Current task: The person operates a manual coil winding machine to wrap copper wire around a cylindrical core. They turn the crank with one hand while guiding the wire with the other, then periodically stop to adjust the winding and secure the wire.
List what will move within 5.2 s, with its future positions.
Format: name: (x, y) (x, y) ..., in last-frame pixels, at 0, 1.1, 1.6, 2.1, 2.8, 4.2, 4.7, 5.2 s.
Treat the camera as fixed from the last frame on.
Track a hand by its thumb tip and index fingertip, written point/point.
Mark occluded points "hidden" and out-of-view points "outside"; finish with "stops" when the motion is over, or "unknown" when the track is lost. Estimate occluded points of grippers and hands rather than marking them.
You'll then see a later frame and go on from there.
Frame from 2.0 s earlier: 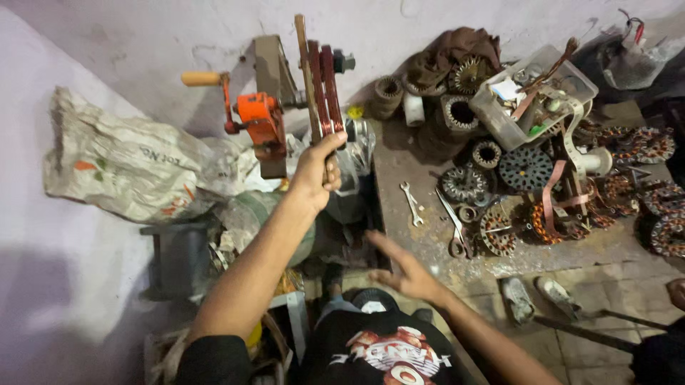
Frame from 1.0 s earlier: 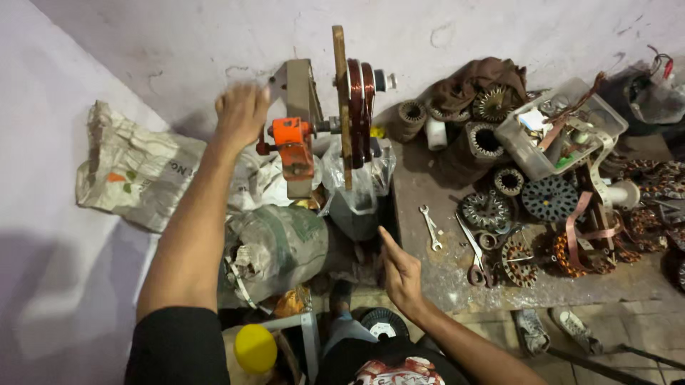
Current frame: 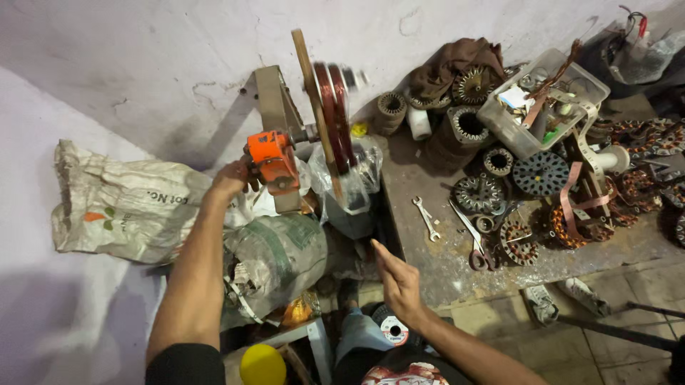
coil former with wooden bar and copper windings: (331, 115) (337, 121) (338, 138) (343, 135) (342, 131) (339, 127) (336, 130) (344, 143)
orange winder crank with wooden handle: (248, 171) (251, 188) (244, 196) (234, 171) (241, 145) (248, 193) (245, 195) (230, 154)
left hand: (249, 164)/(258, 172) (252, 224)/(247, 176) (247, 232)/(244, 175) (207, 200)/(233, 171) (235, 146)/(245, 142) (246, 219)/(238, 180) (234, 216)/(236, 177) (201, 156)/(234, 158)

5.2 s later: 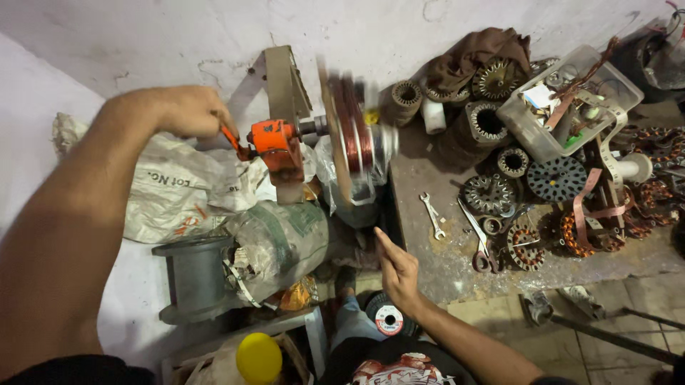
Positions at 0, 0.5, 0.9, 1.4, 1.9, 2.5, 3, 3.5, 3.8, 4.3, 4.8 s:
coil former with wooden bar and copper windings: (352, 128) (348, 121) (345, 114) (347, 123) (338, 126) (340, 122) (340, 131) (340, 126) (340, 123) (316, 126) (321, 121)
orange winder crank with wooden handle: (229, 135) (238, 116) (246, 148) (252, 164) (237, 179) stops
left hand: (198, 136)/(234, 139) (233, 116)/(238, 105) (254, 137)/(253, 138) (259, 171)/(257, 171) (314, 213)/(334, 193) (315, 176)/(357, 168) (320, 162)/(363, 151) (324, 160)/(354, 162) (325, 159)/(353, 155) (302, 161)/(328, 154) (312, 152)/(336, 146)
right hand: (383, 252)/(378, 230) (385, 253)/(379, 230) (385, 253)/(377, 228) (382, 254)/(377, 229) (375, 257)/(365, 231) (375, 277)/(366, 254) (377, 276)/(365, 248) (371, 253)/(359, 222) (478, 264)/(451, 244) (601, 221)/(550, 280) (478, 148)/(464, 160)

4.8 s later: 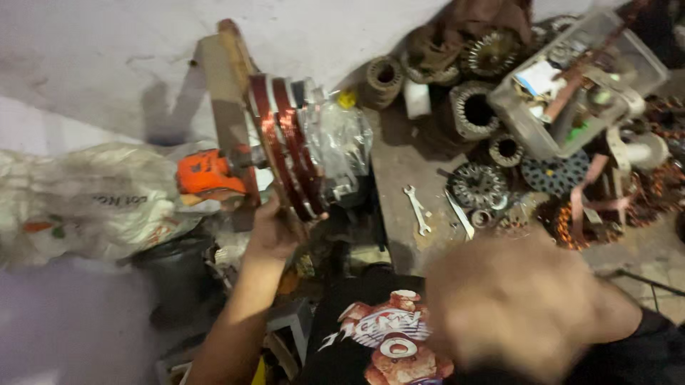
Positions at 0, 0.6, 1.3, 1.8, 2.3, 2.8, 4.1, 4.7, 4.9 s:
coil former with wooden bar and copper windings: (285, 148) (299, 142) (287, 124) (284, 128) (276, 120) (283, 122) (284, 129) (289, 124) (294, 125)
left hand: (273, 189)/(306, 172) (280, 190)/(318, 178) (292, 178)/(276, 152) (290, 162)/(289, 152) (307, 166)/(306, 156) (311, 156)/(308, 150) (325, 179)/(293, 160) (311, 174)/(291, 148) (310, 176)/(294, 149)
right hand: (441, 282)/(429, 270) (329, 147)/(313, 140) (320, 153)/(315, 161) (311, 155)/(313, 170) (312, 149)/(309, 139) (331, 151)/(319, 144) (320, 151)/(315, 148) (333, 140)/(331, 155) (331, 150)/(331, 154)

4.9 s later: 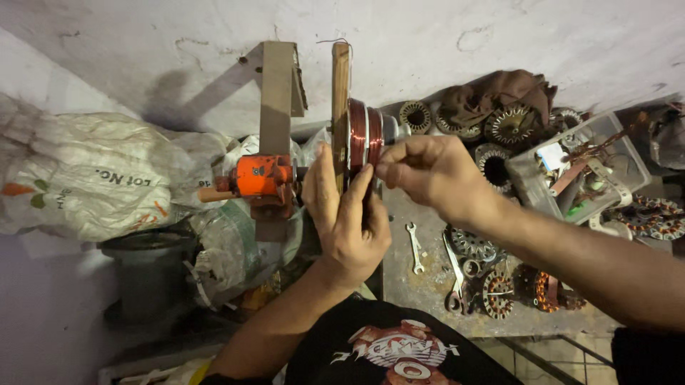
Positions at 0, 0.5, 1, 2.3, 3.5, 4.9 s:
coil former with wooden bar and copper windings: (362, 141) (369, 144) (370, 143) (362, 138) (357, 126) (350, 155)
twisted bundle of scrap copper wire: (610, 141) (610, 141) (610, 141) (610, 141) (610, 141) (617, 175)
left hand: (367, 192)/(364, 164) (373, 194)/(371, 167) (376, 195)/(374, 169) (376, 188)/(380, 162) (361, 170)/(351, 162) outside
right hand: (388, 172)/(384, 175) (392, 182)/(400, 180) (395, 185)/(399, 174) (398, 178)/(397, 165) (399, 206)/(413, 183) outside

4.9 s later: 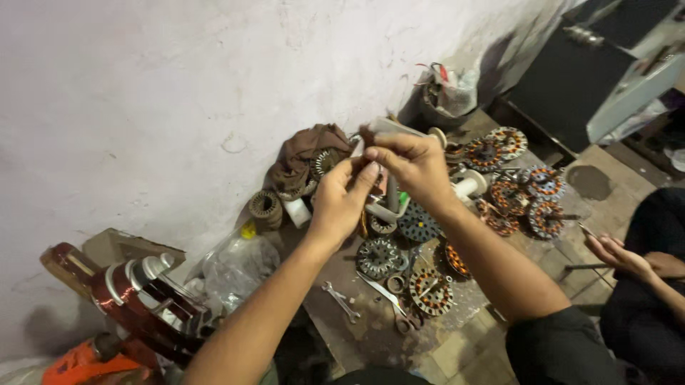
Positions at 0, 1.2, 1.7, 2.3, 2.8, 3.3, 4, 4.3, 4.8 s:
coil former with wooden bar and copper windings: (137, 302) (137, 302) (137, 302) (137, 302) (137, 302) (137, 302) (137, 302) (137, 302) (140, 288)
twisted bundle of scrap copper wire: (366, 148) (389, 157) (347, 154) stops
left hand: (374, 166)/(378, 163) (404, 151)/(395, 144) (239, 316)/(231, 318) (128, 380)/(109, 378) (146, 359)/(120, 356) (169, 331)/(161, 332) (142, 354)/(139, 357) (190, 363)/(178, 363) (164, 347)/(148, 336)
right hand: (371, 152)/(371, 142) (492, 115)/(487, 110) (270, 306)/(261, 304) (207, 276)/(201, 276) (190, 292)/(186, 298) (197, 297)/(210, 299) (192, 319)/(190, 316) (193, 320)/(191, 316) (193, 313)/(202, 314)

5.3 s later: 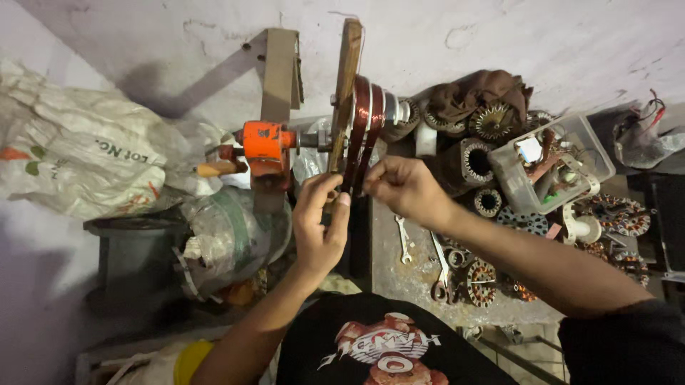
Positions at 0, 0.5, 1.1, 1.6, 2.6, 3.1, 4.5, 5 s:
coil former with wooden bar and copper windings: (361, 126) (355, 116) (344, 124) (357, 141) (361, 125) (361, 113) (374, 106) (346, 109)
left hand: (343, 194)/(339, 176) (359, 192)/(361, 173) (364, 188)/(351, 187) (273, 24)/(345, 34) (370, 219)/(368, 216) (371, 205)/(355, 169) (346, 171)/(340, 154) (356, 167)/(349, 140)
right hand: (369, 187)/(369, 179) (374, 194)/(373, 180) (384, 191)/(375, 185) (450, 213)/(435, 217) (390, 221)/(388, 212) (385, 128)/(382, 138) (383, 135)/(372, 132) (345, 140)/(337, 138)

